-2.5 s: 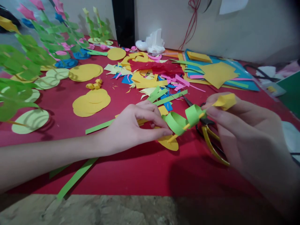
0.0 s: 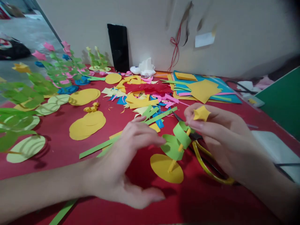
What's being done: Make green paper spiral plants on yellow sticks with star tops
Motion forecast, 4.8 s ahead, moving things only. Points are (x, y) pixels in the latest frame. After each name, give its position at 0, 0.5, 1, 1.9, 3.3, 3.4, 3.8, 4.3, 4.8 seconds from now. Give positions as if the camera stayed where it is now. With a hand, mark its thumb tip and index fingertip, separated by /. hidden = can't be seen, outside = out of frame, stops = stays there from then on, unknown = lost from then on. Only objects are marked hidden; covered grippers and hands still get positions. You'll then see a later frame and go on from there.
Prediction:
green paper spiral plant with yellow stick, star and round base: (181, 146) (176, 157) (176, 155) (174, 151) (166, 134) (166, 134) (166, 134) (166, 133) (169, 134)
left hand: (158, 186)/(165, 143) (158, 177)/(164, 166) (159, 169)/(161, 160) (161, 170)/(155, 165) (155, 160)/(163, 152) (157, 163)/(164, 152) (157, 172)/(168, 151) (153, 182)/(169, 152) (153, 188)/(172, 158)
right hand: (189, 122)/(188, 118) (180, 134)/(192, 136) (184, 132)/(189, 135) (182, 133)/(186, 133) (175, 132)/(177, 136) (175, 133)/(177, 136) (176, 132)/(177, 135) (175, 132)/(176, 134) (178, 131)/(181, 135)

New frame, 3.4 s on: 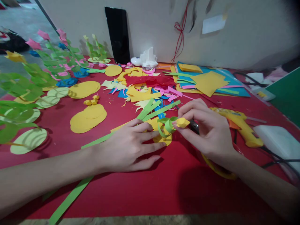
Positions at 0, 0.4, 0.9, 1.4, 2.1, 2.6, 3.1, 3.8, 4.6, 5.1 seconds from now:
left hand: (159, 157)/(167, 146) (159, 166)/(170, 145) (155, 175)/(171, 146) (154, 181)/(175, 153) (153, 188)/(174, 155) stops
right hand: (179, 126)/(181, 130) (179, 126)/(181, 129) (178, 126)/(180, 128) (182, 125)/(186, 129) (178, 131)/(183, 135) (178, 129)/(183, 134) (176, 130)/(182, 134) (175, 130)/(175, 126) (179, 131)/(183, 134) (179, 131)/(185, 135)

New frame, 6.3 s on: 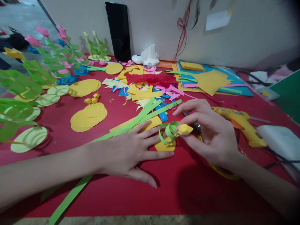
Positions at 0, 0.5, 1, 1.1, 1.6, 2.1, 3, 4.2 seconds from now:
green paper spiral plant with yellow stick, star and round base: (171, 133) (171, 133) (172, 133) (172, 133) (174, 133) (173, 132) (192, 136) (195, 136)
right hand: (181, 131)/(180, 132) (181, 133)/(185, 136) (184, 138)/(180, 119) (185, 138)/(181, 117) (181, 136)/(181, 132) (185, 131)/(187, 131) (205, 137)/(207, 135) (213, 135)/(211, 135)

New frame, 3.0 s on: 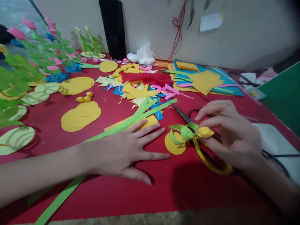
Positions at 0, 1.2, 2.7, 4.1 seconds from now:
green paper spiral plant with yellow stick, star and round base: (186, 134) (188, 134) (174, 170) (168, 144)
right hand: (198, 134)/(200, 133) (205, 133)/(204, 132) (171, 131)/(165, 137) unknown

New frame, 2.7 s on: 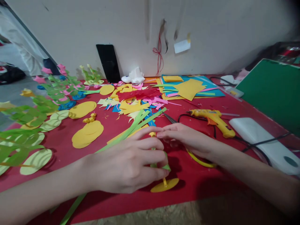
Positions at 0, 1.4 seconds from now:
green paper spiral plant with yellow stick, star and round base: (160, 164) (153, 145)
left hand: (162, 174)/(166, 177) (151, 141)/(151, 146)

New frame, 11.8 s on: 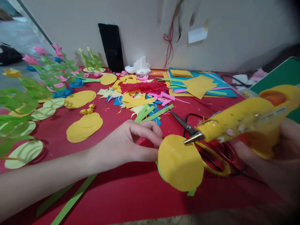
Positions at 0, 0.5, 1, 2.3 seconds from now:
green paper spiral plant with yellow stick, star and round base: (178, 164) (178, 165) (175, 176) (126, 204)
yellow hot glue gun: hidden (256, 98) (222, 111) (184, 116)
left hand: (164, 156)/(171, 157) (166, 156)/(170, 157) (163, 169)/(165, 165) (109, 205)/(128, 183)

